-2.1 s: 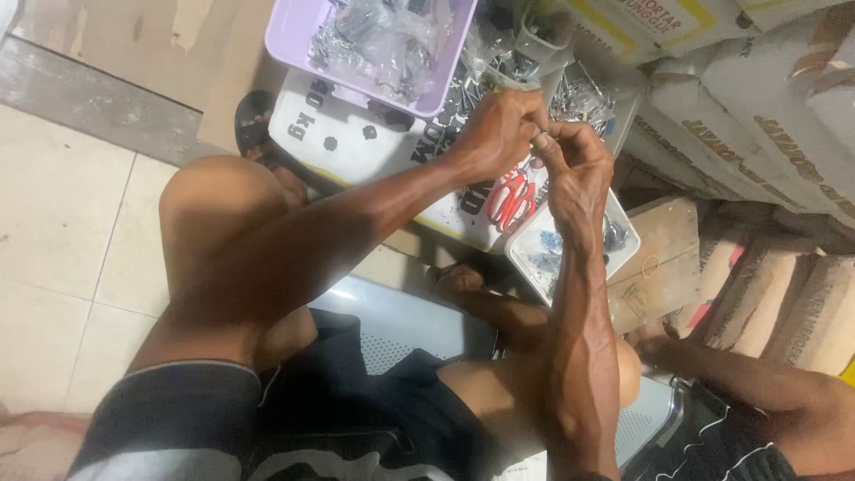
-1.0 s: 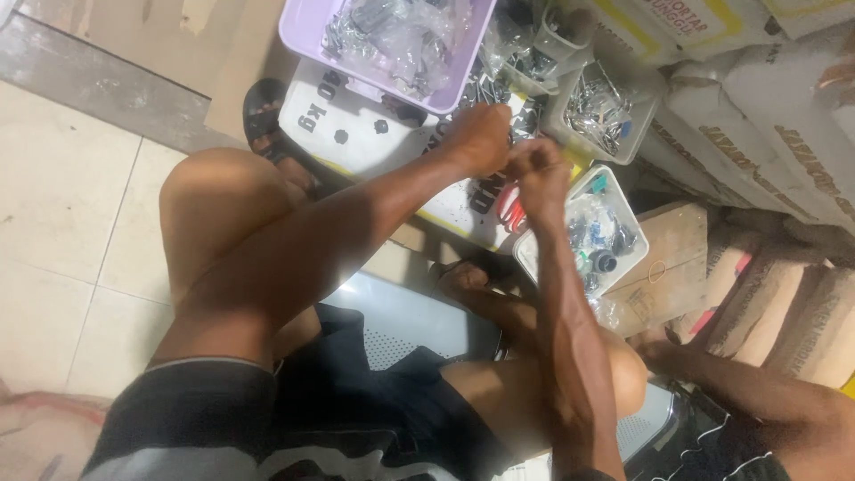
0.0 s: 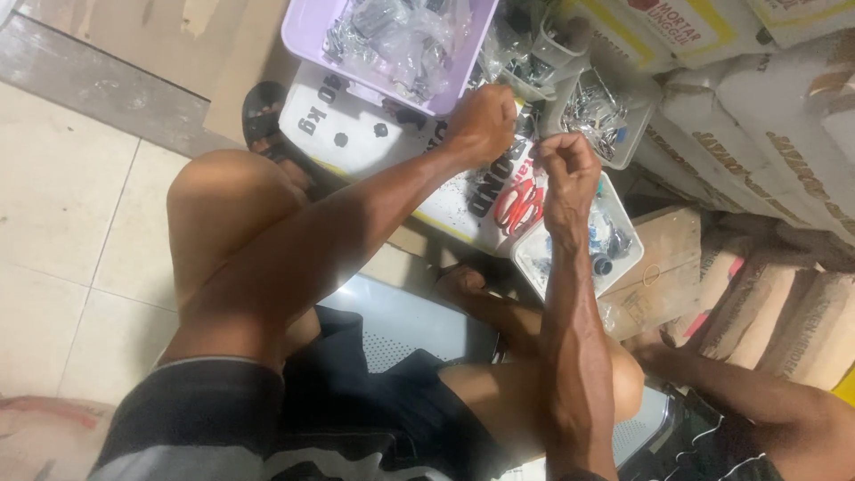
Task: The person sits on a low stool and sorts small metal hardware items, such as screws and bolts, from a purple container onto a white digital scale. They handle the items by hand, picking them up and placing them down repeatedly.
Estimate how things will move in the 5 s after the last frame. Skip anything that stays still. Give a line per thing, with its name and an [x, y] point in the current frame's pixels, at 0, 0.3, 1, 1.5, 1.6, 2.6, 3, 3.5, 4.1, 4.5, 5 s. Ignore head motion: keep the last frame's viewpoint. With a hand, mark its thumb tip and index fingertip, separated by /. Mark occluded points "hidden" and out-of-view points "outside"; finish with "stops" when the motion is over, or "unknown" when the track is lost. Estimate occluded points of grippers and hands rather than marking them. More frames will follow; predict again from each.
left hand: [501, 122]/[509, 128] [505, 121]/[510, 125] [509, 138]/[517, 146] [494, 152]/[490, 149] [493, 156]/[489, 151] [501, 147]/[495, 150] [496, 152]/[491, 156] [495, 146]/[490, 145] [494, 151]/[491, 150] [512, 133]/[515, 136] [506, 107]/[509, 120]
right hand: [548, 150]/[545, 151] [540, 154]/[536, 154] [519, 149]/[522, 144] [515, 148]/[522, 130] [515, 146]/[529, 117] [513, 136]/[513, 129] [504, 132]/[509, 129] [509, 132]/[517, 129] [515, 156]/[518, 148] [520, 139]/[519, 143] [549, 145]/[544, 150]

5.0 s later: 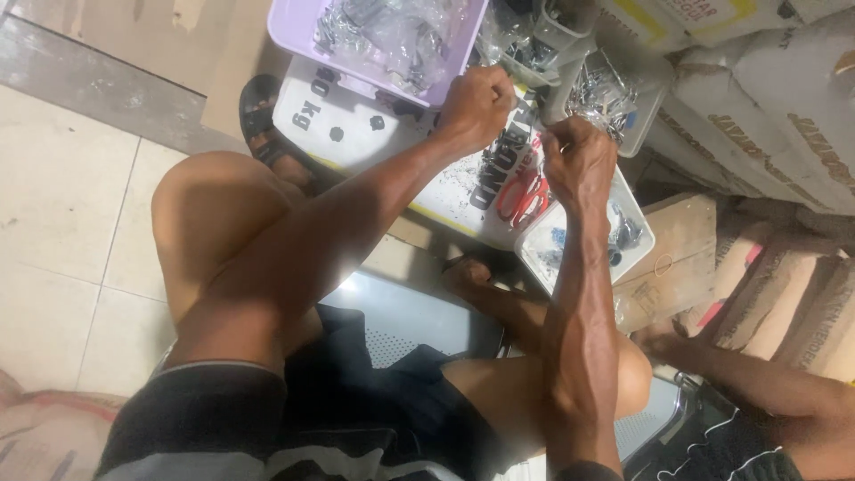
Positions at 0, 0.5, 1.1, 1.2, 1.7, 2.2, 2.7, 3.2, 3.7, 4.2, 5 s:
small silver screw with washer: [522, 107] [530, 93] [542, 116] [542, 117] [532, 114] [522, 130] hidden hidden hidden hidden hidden
left hand: [506, 94]/[509, 108] [524, 104]/[521, 115] [517, 109]/[524, 116] [513, 116]/[517, 127] [527, 98]/[528, 108] [507, 125]/[517, 133] [514, 105]/[518, 115] [518, 76]/[517, 96] [535, 41]/[540, 59] [535, 27]/[540, 44] [540, 100]/[540, 111]
right hand: [552, 134]/[546, 139] [557, 110]/[544, 118] [542, 132]/[538, 110] [541, 133]/[538, 111] [526, 128]/[531, 97] [522, 140]/[530, 143] [538, 140]/[536, 148] [527, 142]/[520, 150] [527, 143]/[522, 139] [466, 127]/[468, 121] [545, 110]/[545, 120]

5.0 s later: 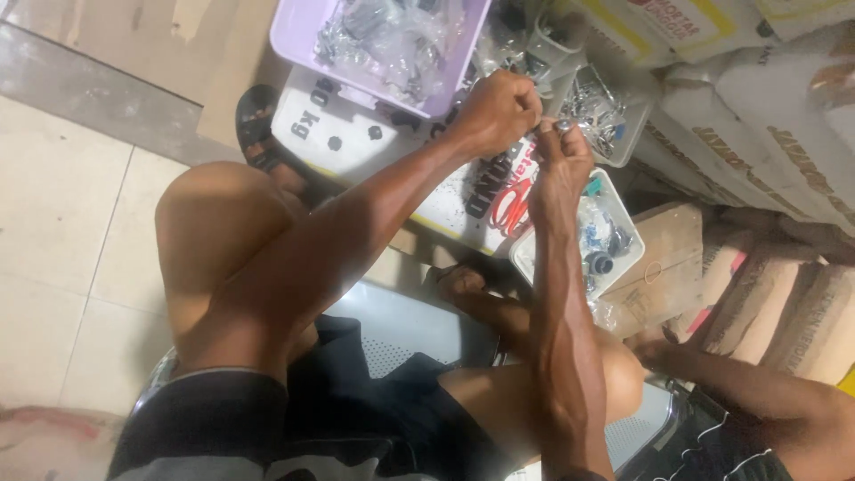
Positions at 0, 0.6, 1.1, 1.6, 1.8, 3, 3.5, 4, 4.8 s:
small silver screw with washer: [562, 126] [589, 122] [564, 128] [574, 131] [577, 131] hidden hidden hidden hidden
left hand: [536, 112]/[536, 122] [535, 103]/[536, 104] [527, 105]/[535, 116] [535, 112]/[541, 123] [540, 111]/[543, 124] [560, 131]/[538, 129] [534, 123]/[529, 118] [530, 80]/[533, 94] [521, 12]/[529, 28]
right hand: [541, 122]/[541, 130] [575, 117]/[567, 112] [549, 119]/[541, 114] [569, 126]/[550, 124] [572, 125]/[562, 108] [550, 129]/[542, 101] [521, 132]/[524, 112] [519, 164]/[517, 155] [484, 121]/[485, 129]

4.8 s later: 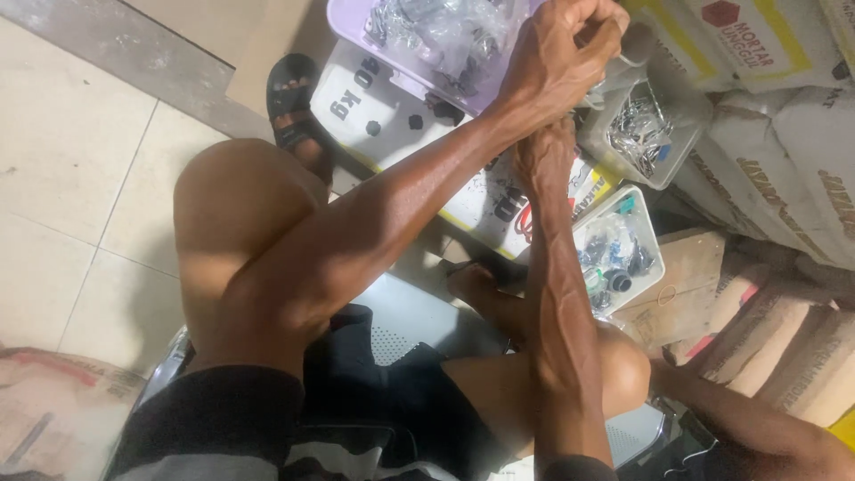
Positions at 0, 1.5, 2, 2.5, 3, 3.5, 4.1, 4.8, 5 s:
left hand: [608, 28]/[613, 45] [605, 39]/[610, 54] [602, 54]/[597, 78] [593, 64]/[597, 78] [615, 146]/[602, 151] [659, 133]/[641, 142] [630, 135]/[618, 138] [609, 161]/[612, 163] [613, 167]/[600, 168]
right hand: [529, 127]/[528, 135] [530, 137]/[542, 117] [568, 136]/[565, 136] [547, 130]/[544, 142] [614, 148]/[606, 156] [643, 147]/[631, 160] [616, 146]/[611, 154] [621, 148]/[622, 156] [627, 154]/[625, 165]

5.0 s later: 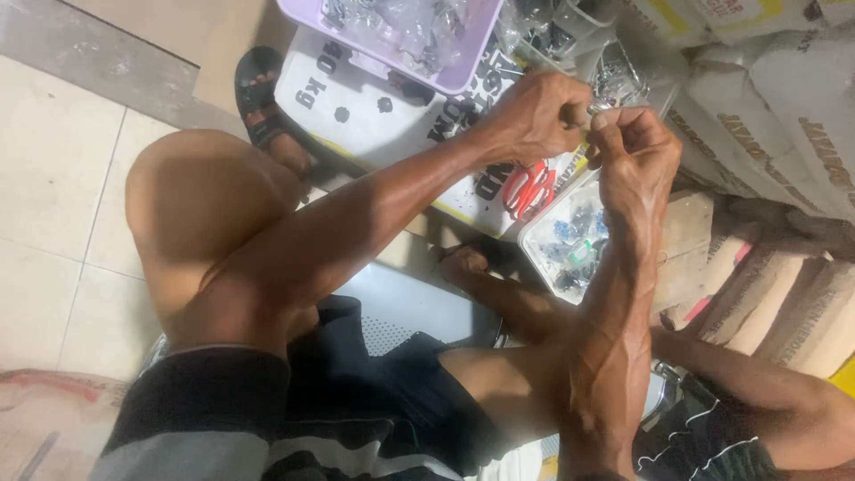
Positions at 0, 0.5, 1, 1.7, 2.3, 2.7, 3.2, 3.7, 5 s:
small silver screw with washer: [594, 111] [620, 125] [609, 147] [618, 128] [582, 124] hidden hidden hidden hidden
left hand: [585, 130]/[571, 131] [599, 134]/[597, 127] [568, 127]/[594, 144] [609, 127]/[607, 123] [554, 119]/[565, 128] [573, 109]/[574, 112] [572, 109]/[570, 117] [572, 106]/[567, 116] [560, 118]/[547, 142]
right hand: [597, 114]/[596, 126] [644, 111]/[639, 125] [623, 156]/[619, 167] [640, 127]/[638, 148] [588, 130]/[586, 139] [563, 151]/[561, 163] [563, 141]/[564, 141] [551, 140]/[559, 128] [570, 140]/[576, 134]

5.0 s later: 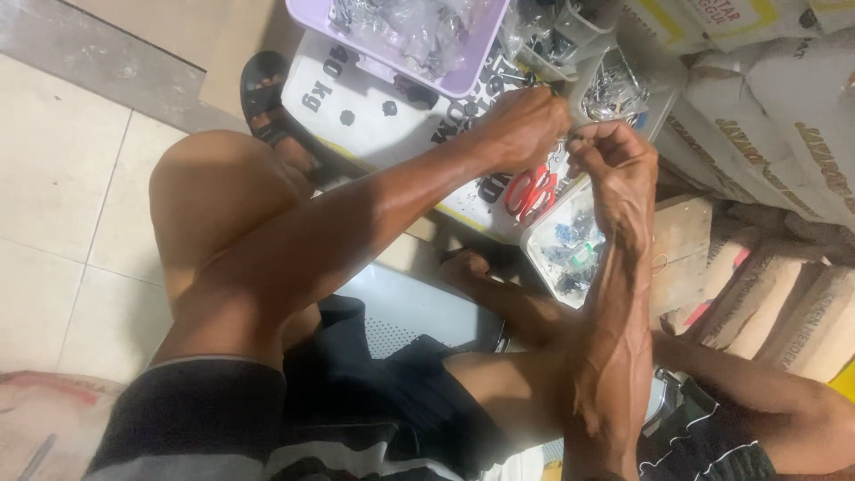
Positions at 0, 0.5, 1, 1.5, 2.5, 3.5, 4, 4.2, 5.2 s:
left hand: [561, 123]/[549, 147] [584, 126]/[581, 105] [554, 110]/[554, 120] [540, 88]/[539, 112] [536, 122]/[531, 148] [542, 114]/[540, 130] [525, 92]/[518, 123] [532, 96]/[529, 105] [560, 109]/[555, 113]
right hand: [572, 144]/[577, 138] [579, 139]/[582, 136] [571, 167]/[573, 163] [545, 156]/[546, 164] [576, 146]/[575, 142] [555, 147]/[555, 150] [562, 155]/[563, 140] [528, 153]/[522, 161] [547, 130]/[544, 133]

